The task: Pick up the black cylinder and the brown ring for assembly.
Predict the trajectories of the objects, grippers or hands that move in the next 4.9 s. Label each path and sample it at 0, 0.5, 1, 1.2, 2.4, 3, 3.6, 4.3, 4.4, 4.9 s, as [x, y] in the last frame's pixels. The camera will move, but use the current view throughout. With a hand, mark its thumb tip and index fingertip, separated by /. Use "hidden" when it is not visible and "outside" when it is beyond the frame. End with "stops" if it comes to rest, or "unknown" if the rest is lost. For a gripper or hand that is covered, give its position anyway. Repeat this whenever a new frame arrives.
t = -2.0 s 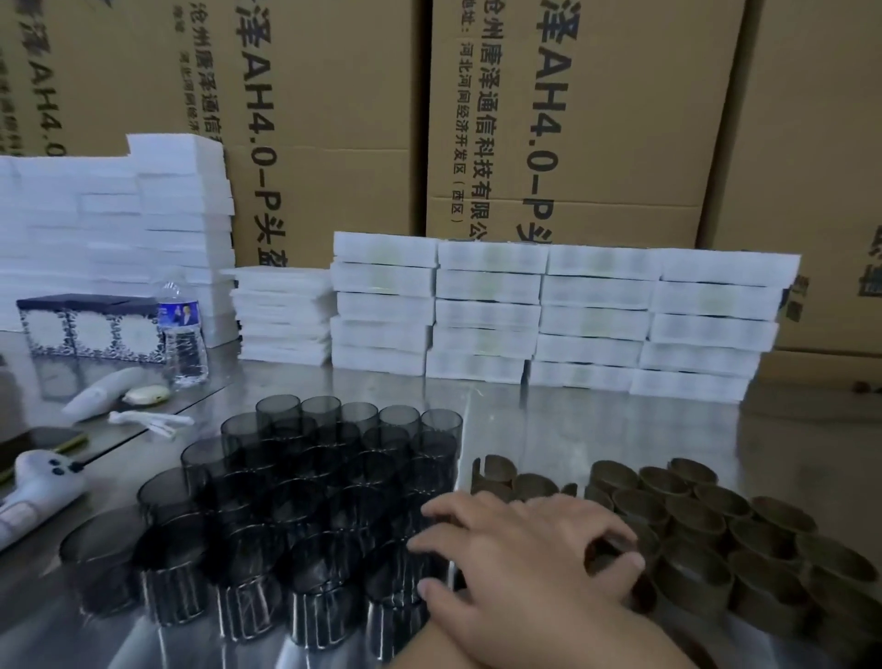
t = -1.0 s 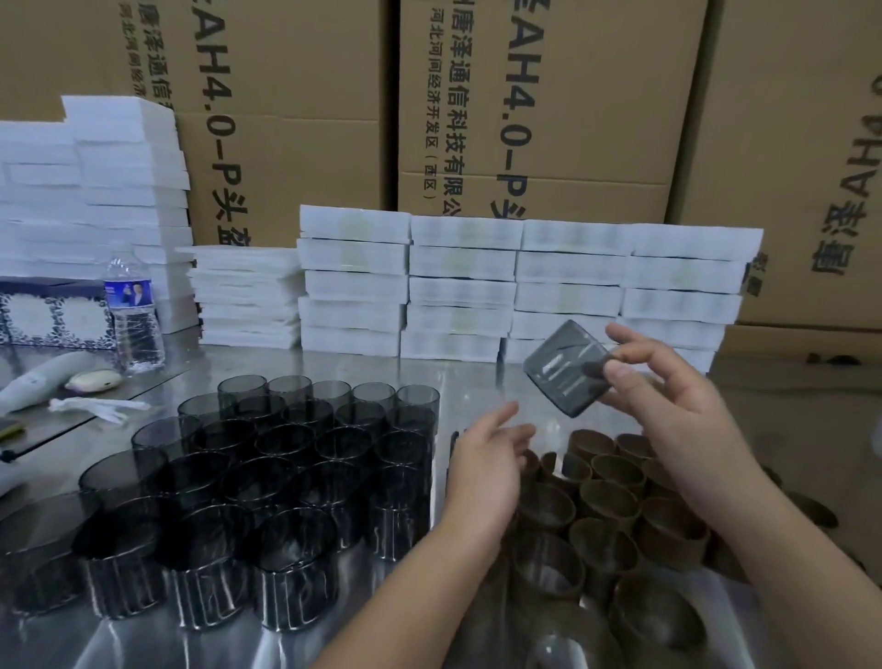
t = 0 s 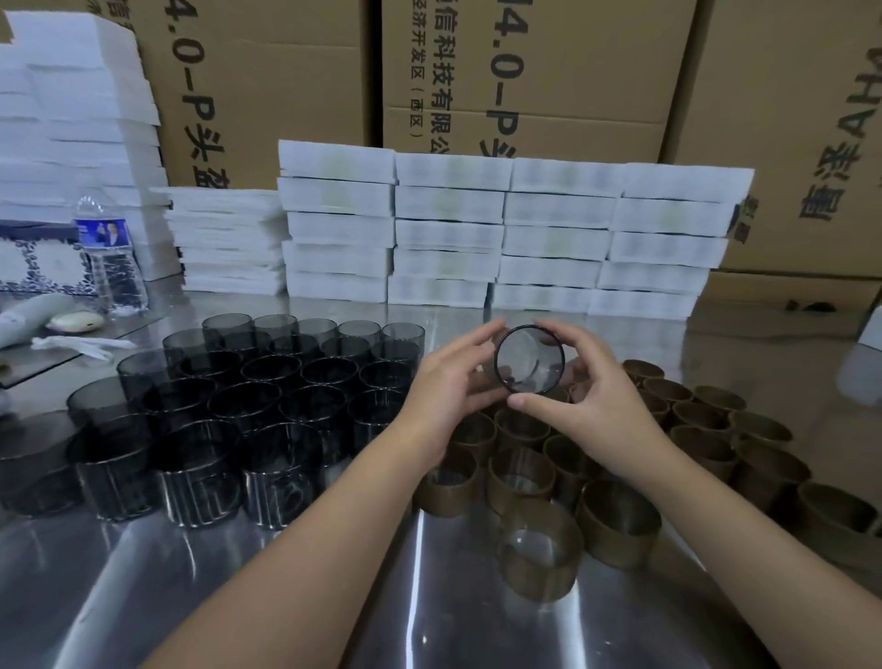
smoky black glass cylinder: [529, 361] [539, 356] [551, 368] [564, 364] [567, 378] [534, 344] [532, 348] [555, 371] [562, 368] [544, 352]
left hand: [489, 343]/[511, 318] [499, 341]/[523, 320] [520, 355]/[539, 336] [521, 352]/[548, 336] [554, 363]/[560, 340] [504, 331]/[527, 321] [496, 337]/[515, 310] [529, 411]/[525, 321] [548, 415]/[527, 322] [542, 348]/[520, 327]
right hand: [507, 396]/[533, 317] [509, 396]/[538, 316] [507, 400]/[553, 330] [520, 383]/[564, 327] [584, 323]/[552, 325] [562, 344]/[543, 304] [520, 382]/[538, 309] [535, 372]/[541, 333] [540, 360]/[542, 338] [572, 331]/[528, 339]

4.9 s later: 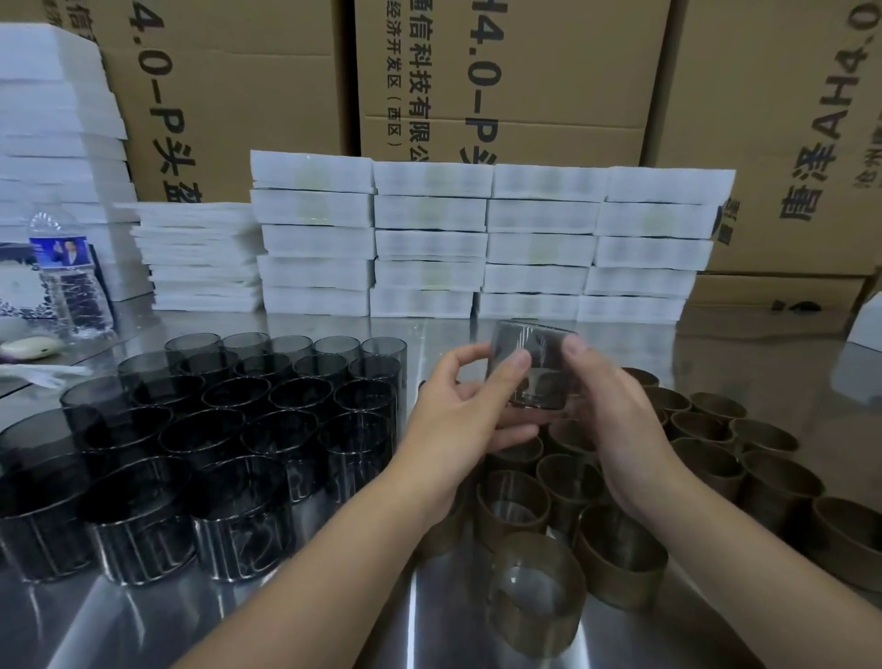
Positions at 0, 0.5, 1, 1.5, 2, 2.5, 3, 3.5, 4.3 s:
smoky black glass cylinder: [532, 366] [540, 372] [544, 375] [548, 371] [549, 371] [556, 365] [546, 370] [550, 370] [495, 350]
left hand: [529, 362]/[505, 339] [573, 389]/[510, 313] [558, 388]/[565, 358] [580, 410]/[563, 342] [574, 403]/[537, 326] [561, 381]/[574, 343] [568, 396]/[569, 360] [555, 383]/[555, 362] [476, 329]/[536, 370]
right hand: [561, 341]/[514, 351] [563, 350]/[516, 341] [563, 334]/[500, 354] [550, 333]/[525, 359] [575, 343]/[537, 351] [597, 310]/[500, 341] [557, 332]/[506, 362] [572, 332]/[519, 360] [507, 386]/[518, 311]

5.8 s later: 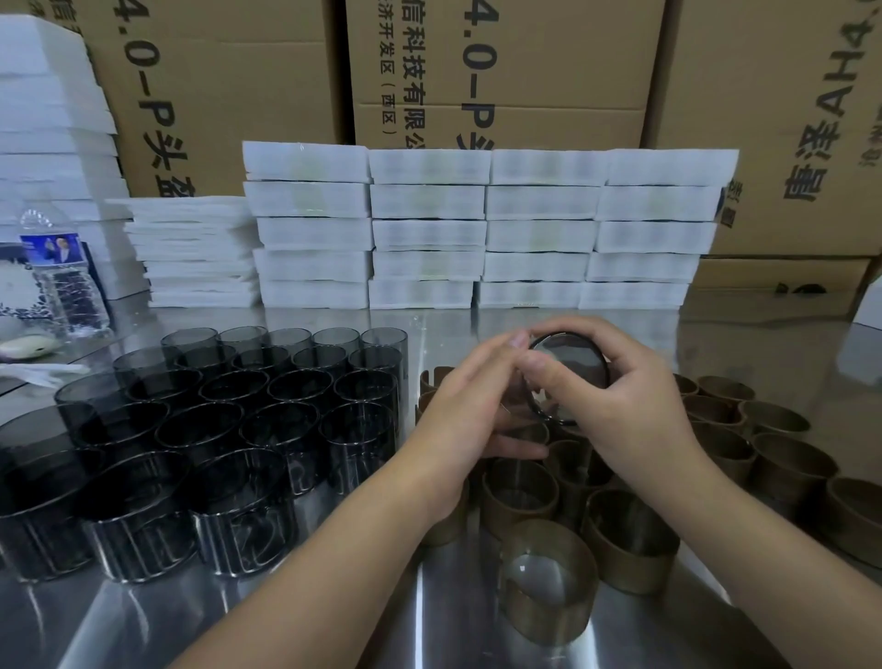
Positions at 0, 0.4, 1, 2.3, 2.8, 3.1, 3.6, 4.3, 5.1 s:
smoky black glass cylinder: [562, 377] [559, 381] [541, 384] [468, 327] [494, 349] [492, 363] [497, 352] [491, 356] [526, 352]
brown split ring sleeve: [547, 582] [547, 582] [547, 582] [549, 417] [529, 307] [512, 334] [517, 346] [510, 351] [530, 346]
left hand: [526, 336]/[552, 333] [532, 343]/[548, 335] [529, 329]/[546, 327] [490, 311]/[439, 277] [472, 304]/[491, 316] [515, 319]/[492, 321] [532, 370]/[494, 310] [522, 373]/[499, 314] [504, 324]/[516, 319]
right hand: [519, 358]/[523, 332] [534, 338]/[530, 320] [561, 322]/[527, 324] [527, 398]/[543, 412] [548, 330]/[550, 339] [520, 373]/[529, 363] [540, 344]/[519, 324] [543, 346]/[526, 322] [574, 311]/[500, 330]

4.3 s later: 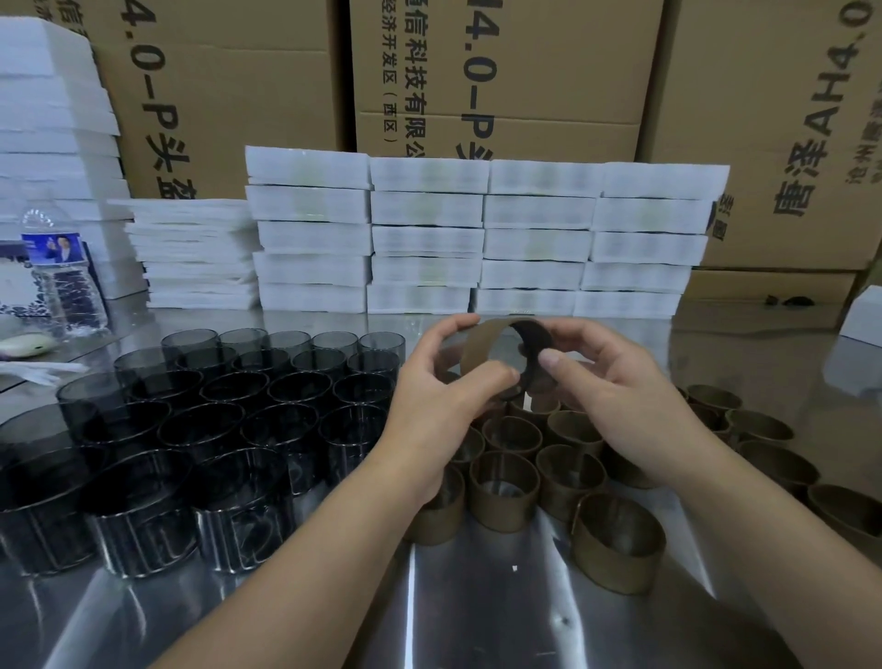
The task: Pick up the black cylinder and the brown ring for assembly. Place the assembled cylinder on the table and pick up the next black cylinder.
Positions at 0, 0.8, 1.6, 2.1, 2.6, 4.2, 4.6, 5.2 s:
smoky black glass cylinder: [488, 361] [522, 358] [520, 361] [532, 321] hidden hidden hidden [529, 345]
brown split ring sleeve: [506, 357] [526, 352] [523, 355] [543, 311] hidden hidden hidden [530, 353]
smoky black glass cylinder: [353, 446] [353, 446] [353, 446] [353, 446] [353, 446] hidden [502, 335] [485, 356]
left hand: [517, 378]/[495, 321] [501, 331]/[512, 326] [494, 329]/[523, 338] [502, 327]/[515, 332] unknown
right hand: [538, 352]/[522, 330] [568, 319]/[497, 336] [553, 330]/[498, 355] [569, 314]/[550, 295] unknown

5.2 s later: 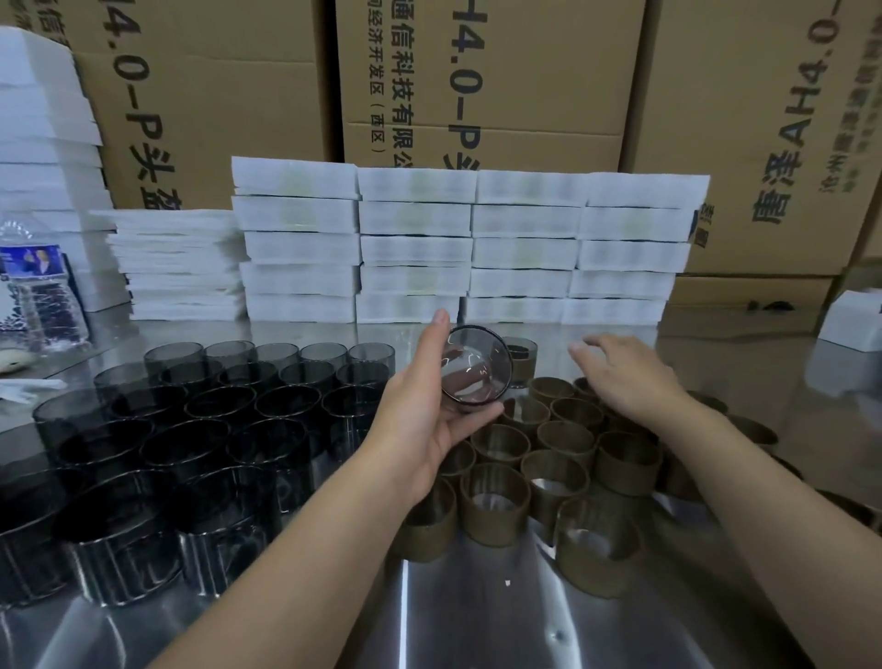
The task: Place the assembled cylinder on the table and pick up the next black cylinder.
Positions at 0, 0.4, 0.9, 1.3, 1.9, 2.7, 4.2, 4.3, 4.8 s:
smoky black glass cylinder: [474, 367] [472, 369] [470, 371] [453, 378] [465, 389] [490, 389] [515, 381] [513, 382] [499, 370]
left hand: [452, 310]/[478, 342] [446, 312]/[470, 344] [426, 326]/[485, 357] [431, 346]/[471, 355] [443, 344]/[480, 362] [456, 358]/[517, 372] [510, 366]/[515, 352] [506, 363]/[517, 353] [482, 345]/[498, 344]
right hand: [571, 342]/[580, 344] [574, 366]/[592, 385] [517, 324]/[485, 327] [443, 407]/[450, 329] [441, 428]/[452, 342] [450, 416]/[472, 354] [538, 328]/[508, 321] [538, 327]/[519, 328] [531, 339]/[502, 322]

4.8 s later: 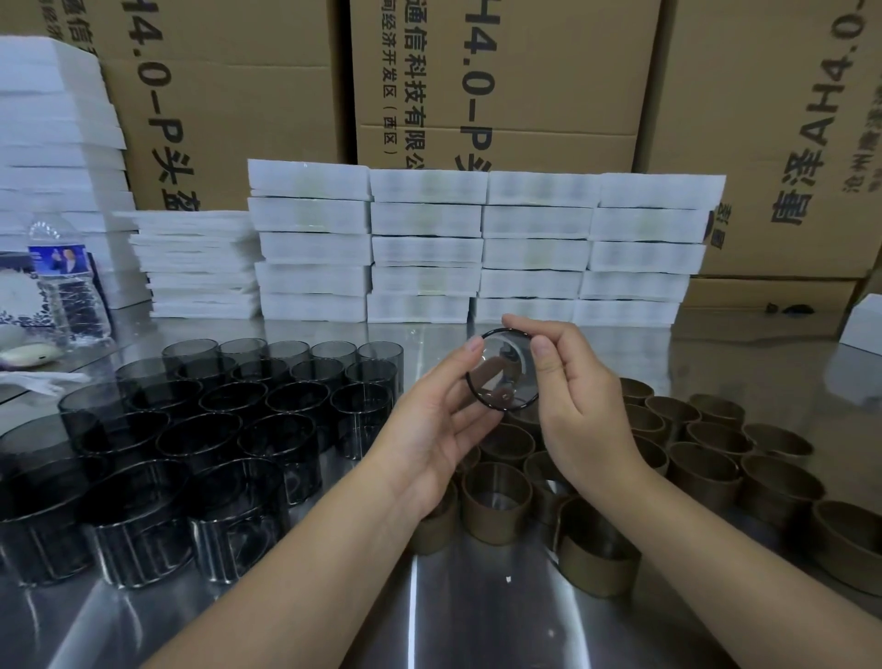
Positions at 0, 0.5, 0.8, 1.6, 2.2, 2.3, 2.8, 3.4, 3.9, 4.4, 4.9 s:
smoky black glass cylinder: [503, 370] [490, 363] [486, 358] [496, 364] [527, 384] [526, 384] [530, 359] [509, 360] [518, 352] [519, 341] [505, 362]
left hand: [485, 344]/[503, 344] [470, 342]/[497, 347] [461, 335]/[487, 338] [478, 342]/[503, 348] [497, 362]/[520, 368] [494, 362]/[520, 369] [499, 382]/[504, 349] [496, 353]/[491, 341] [539, 367]/[502, 327] [531, 346]/[524, 342] [538, 391]/[523, 357]
right hand: [536, 339]/[507, 322] [521, 357]/[499, 312] [504, 376]/[497, 299] [471, 393]/[490, 322] [488, 359]/[528, 343] [503, 340]/[530, 348] [560, 318]/[534, 325] [515, 336]/[497, 327] [524, 322]/[485, 352] [529, 312]/[486, 342] [501, 351]/[492, 349]

